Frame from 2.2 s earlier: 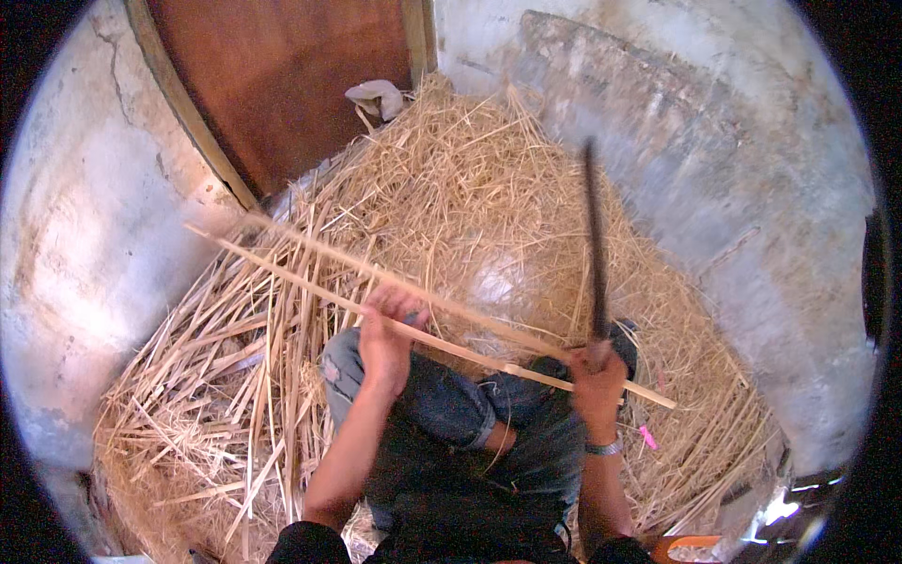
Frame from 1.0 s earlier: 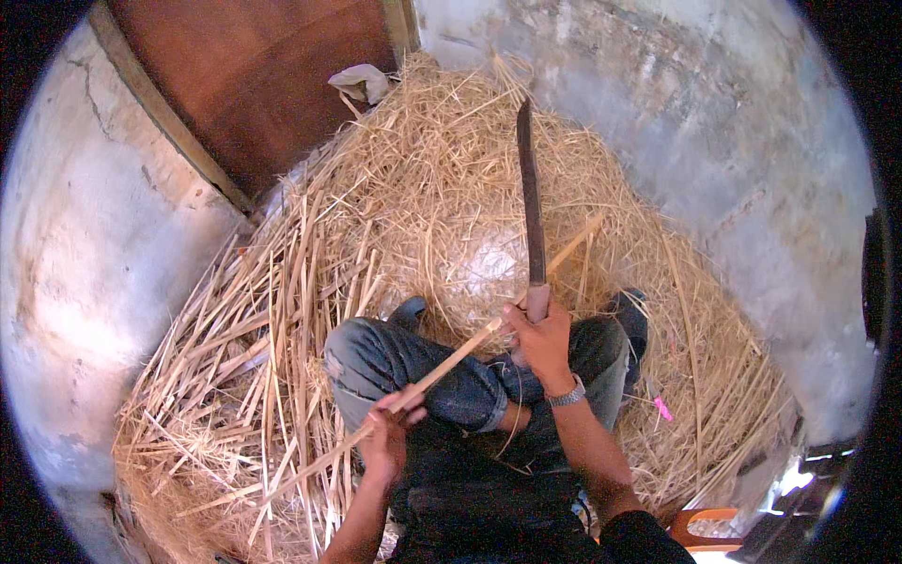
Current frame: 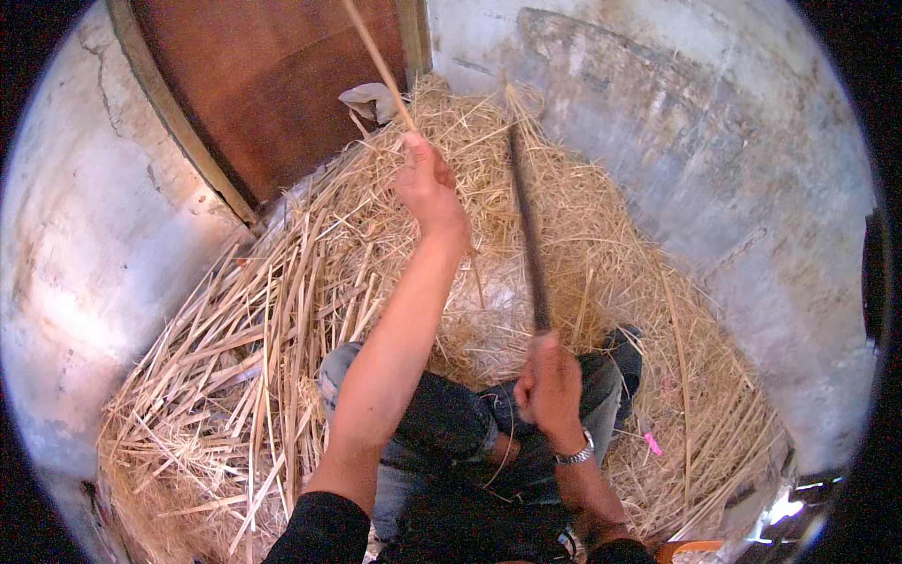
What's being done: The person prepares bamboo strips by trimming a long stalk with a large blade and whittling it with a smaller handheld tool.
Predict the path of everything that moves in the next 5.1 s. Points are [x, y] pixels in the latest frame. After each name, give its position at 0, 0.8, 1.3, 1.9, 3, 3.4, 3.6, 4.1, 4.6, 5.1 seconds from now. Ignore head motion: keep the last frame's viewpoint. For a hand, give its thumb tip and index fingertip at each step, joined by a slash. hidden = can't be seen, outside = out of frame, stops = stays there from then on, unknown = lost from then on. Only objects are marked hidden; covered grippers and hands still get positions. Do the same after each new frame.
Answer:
machete with wooden handle: [533, 261] [497, 330] [511, 306] [641, 225] [652, 220] [520, 248] [521, 278] [638, 227] [557, 214] [531, 312]
long bamboo strip: [416, 138] [452, 153] [450, 135] [417, 128] [411, 121] [395, 122] [409, 125] [432, 122] [358, 137] [348, 118]
left hand: [404, 135]/[432, 172] [454, 155]/[465, 183] [433, 116]/[457, 151] [397, 123]/[424, 154] [405, 126]/[427, 155] [391, 130]/[406, 157] [406, 127]/[421, 155] [433, 121]/[442, 156] [344, 141]/[372, 171] [324, 108]/[356, 151]
right hand: [533, 342]/[525, 371] [524, 386]/[527, 401] [531, 384]/[524, 401] [588, 332]/[559, 351] [573, 349]/[544, 363] [533, 344]/[521, 374] [505, 371]/[510, 371] [561, 354]/[540, 365] [514, 352]/[519, 353] [541, 376]/[526, 396]

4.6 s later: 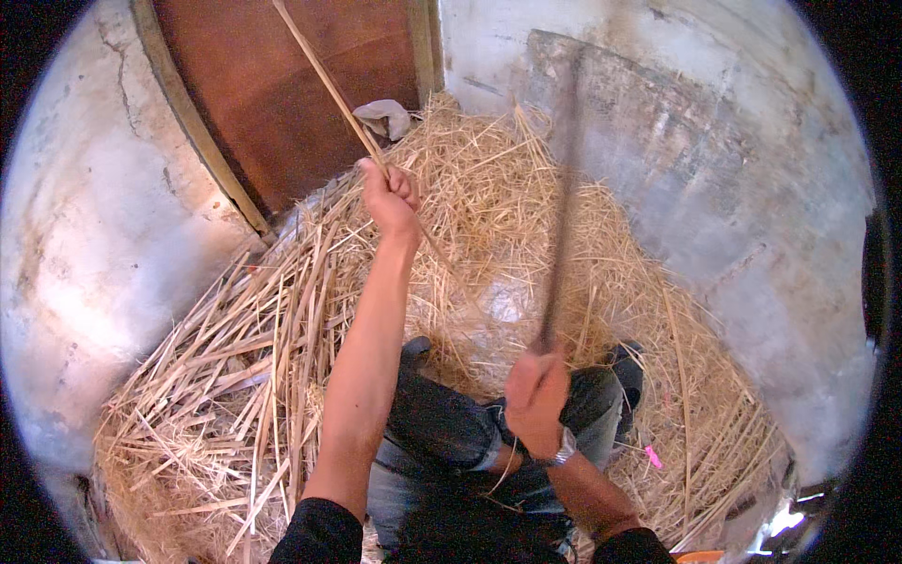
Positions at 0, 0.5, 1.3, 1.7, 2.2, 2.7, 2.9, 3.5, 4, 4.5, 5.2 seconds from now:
machete with wooden handle: [562, 233] [536, 325] [633, 256] [540, 295] [529, 292] [496, 275] [583, 257] [483, 350] [613, 294] [596, 261] [727, 181]
long bamboo strip: [376, 155] [370, 137] [439, 166] [442, 159] [426, 154] [411, 152] [387, 155] [444, 162] [276, 287] [364, 347] [589, 211]
left hand: [362, 158]/[389, 188] [347, 126]/[377, 168] [431, 177]/[454, 207] [437, 169]/[453, 208] [418, 158]/[432, 197] [409, 161]/[419, 200] [389, 160]/[404, 198] [437, 165]/[447, 199] [240, 293]/[285, 304] [200, 365]/[235, 379] [554, 222]/[558, 181]
right hand: [520, 361]/[525, 364] [545, 387]/[530, 407] [603, 354]/[581, 377] [541, 384]/[536, 400] [541, 369]/[531, 388] [508, 376]/[507, 391] [530, 382]/[521, 395] [506, 405]/[509, 409] [545, 344]/[553, 350] [527, 309]/[538, 303] [609, 233]/[624, 234]

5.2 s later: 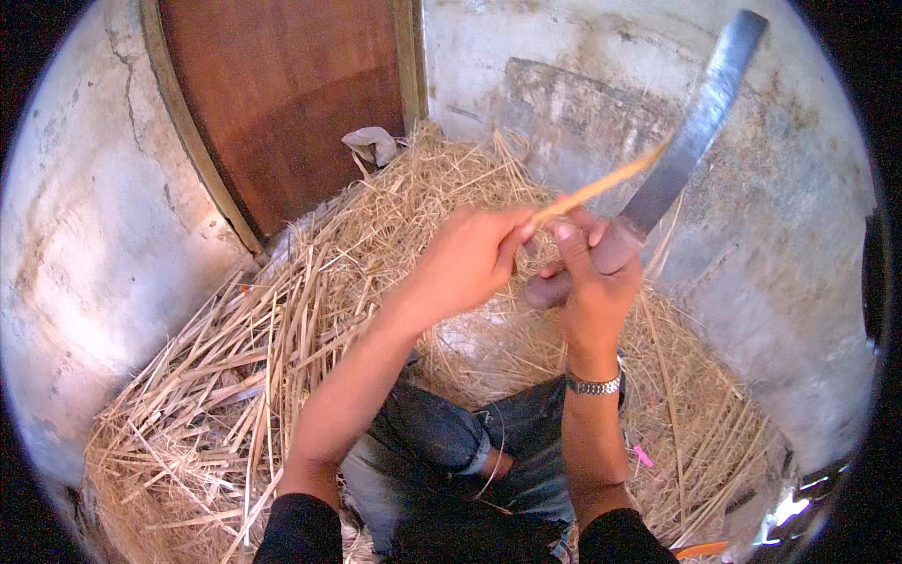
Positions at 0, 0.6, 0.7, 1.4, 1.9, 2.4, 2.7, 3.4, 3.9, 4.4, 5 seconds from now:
machete with wooden handle: [669, 176] [590, 223] [577, 225] [532, 238] [527, 247] [513, 321] [754, 233] [524, 264] [528, 262] [535, 234] [638, 212]
long bamboo strip: [550, 214] [412, 113] [444, 106] [441, 132] [456, 141] [470, 131] [454, 139] [473, 142] [469, 137] [453, 128] [442, 131]
left hand: [521, 225]/[523, 191] outside/[429, 7] outside outside/[445, 6] outside/[433, 34] outside/[476, 14] outside/[457, 16] outside/[479, 31] outside/[479, 13] outside/[460, 11] outside/[460, 3]
right hand: [567, 231]/[582, 231] [552, 308]/[556, 291] [544, 314]/[548, 296] [565, 346]/[537, 362] [567, 331]/[558, 368] [550, 379]/[542, 390] [724, 315]/[660, 318] [547, 359]/[544, 389] [552, 333]/[546, 364] [548, 323]/[540, 356] [591, 334]/[558, 359]

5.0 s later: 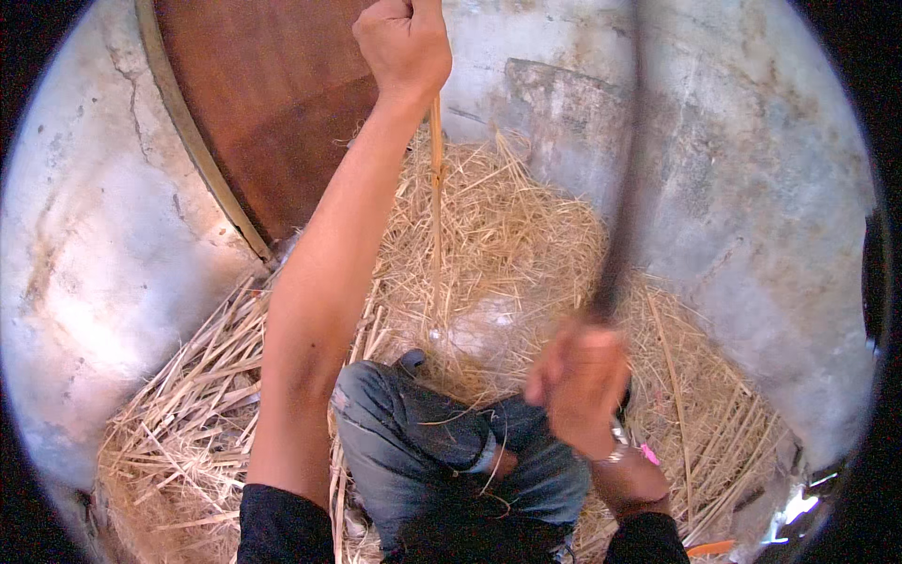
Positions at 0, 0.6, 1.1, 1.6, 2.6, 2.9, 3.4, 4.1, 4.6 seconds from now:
machete with wooden handle: [627, 211] [500, 280] [493, 266] [495, 255] [528, 262] [427, 297] [453, 310] [566, 272] [439, 342]
long bamboo strip: [435, 141] [423, 158] [400, 140] [392, 142] [274, 337] [314, 393] [366, 401] [513, 326] [452, 319]
left hand: outside/[446, 16] [428, 0]/[418, 50] outside/[387, 35] outside/[385, 34] [114, 349]/[166, 368] [179, 451]/[218, 453] [132, 521]/[124, 501] [410, 420]/[400, 398] [430, 391]/[447, 381]
right hand: [582, 332]/[552, 356] [539, 344]/[532, 381] [546, 346]/[539, 385] [527, 360]/[531, 389] [470, 358]/[474, 362] [396, 349]/[400, 353] [358, 402]/[370, 410] [508, 332]/[515, 338] [464, 401]/[484, 382]

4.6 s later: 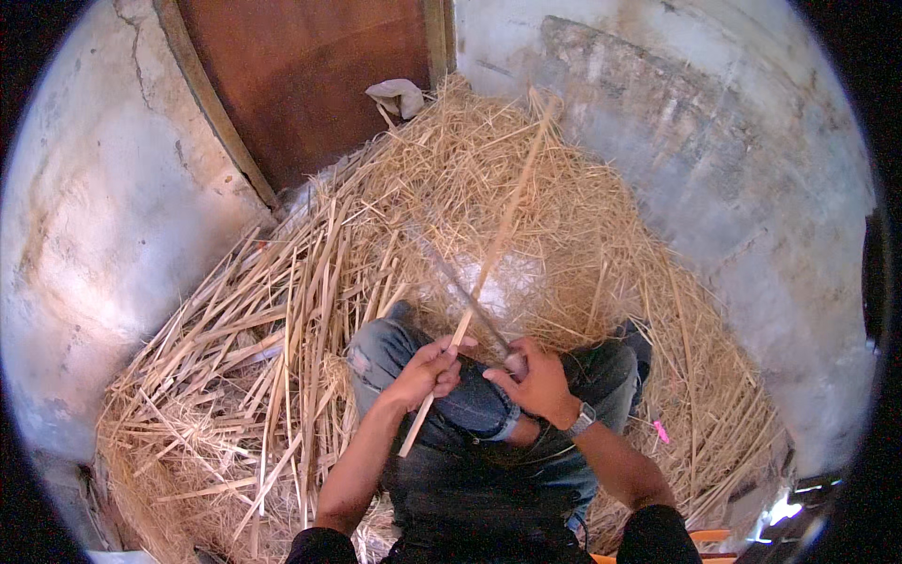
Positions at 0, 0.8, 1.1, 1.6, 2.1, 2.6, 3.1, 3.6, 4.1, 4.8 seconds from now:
machete with wooden handle: [469, 300] [439, 244] [616, 169] [424, 276] [571, 131] [439, 266] [393, 293] [457, 199] [510, 169] [638, 175]
long bamboo strip: [483, 275] [458, 250] [417, 273] [451, 271] [436, 267] [470, 261] [468, 254] [451, 267] [464, 273] [460, 269]
left hand: [457, 354]/[474, 343] [437, 321]/[442, 331] [395, 364]/[403, 370] [428, 343]/[435, 352] [400, 373]/[410, 377] [445, 342]/[455, 343] [441, 341]/[449, 345] [426, 360]/[429, 367] [394, 410]/[396, 416] [362, 440]/[372, 448]
right hand: [495, 366]/[515, 346] [480, 307]/[497, 303] [588, 247]/[571, 268] [485, 316]/[515, 299] [580, 198]/[584, 209] [500, 314]/[527, 302] [471, 329]/[497, 306] [502, 262]/[527, 258] [546, 230]/[563, 235] [622, 231]/[616, 256]

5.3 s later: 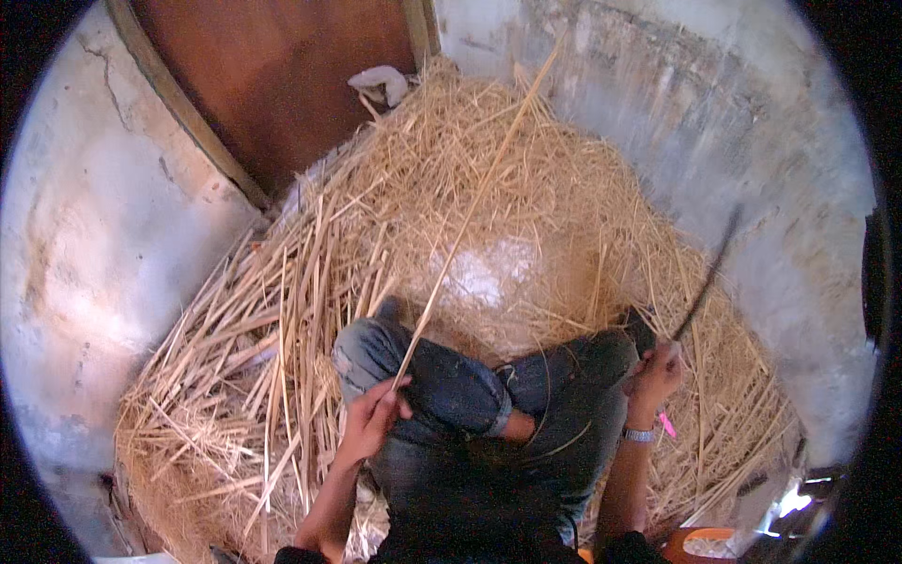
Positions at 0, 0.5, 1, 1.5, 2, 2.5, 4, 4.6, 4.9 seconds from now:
machete with wooden handle: [702, 293] [700, 404] stops
long bamboo strip: [467, 226] [630, 338] [606, 384] [593, 382] [589, 432] [579, 374] [660, 278] [534, 216] [510, 222]
left hand: [394, 395]/[409, 382] [509, 427]/[530, 400] [433, 473]/[464, 455] [438, 492]/[464, 468] [411, 497]/[432, 491] [424, 533]/[484, 522] [378, 338]/[382, 307] [475, 315]/[497, 320] [475, 302]/[474, 306]
right hand: [661, 342]/[657, 351] [558, 385]/[555, 364] [519, 430]/[515, 407] [502, 450]/[506, 444] [536, 455]/[540, 453] [493, 469]/[505, 455] [629, 287]/[634, 286] [682, 378]/[699, 376] [668, 428]/[675, 434]

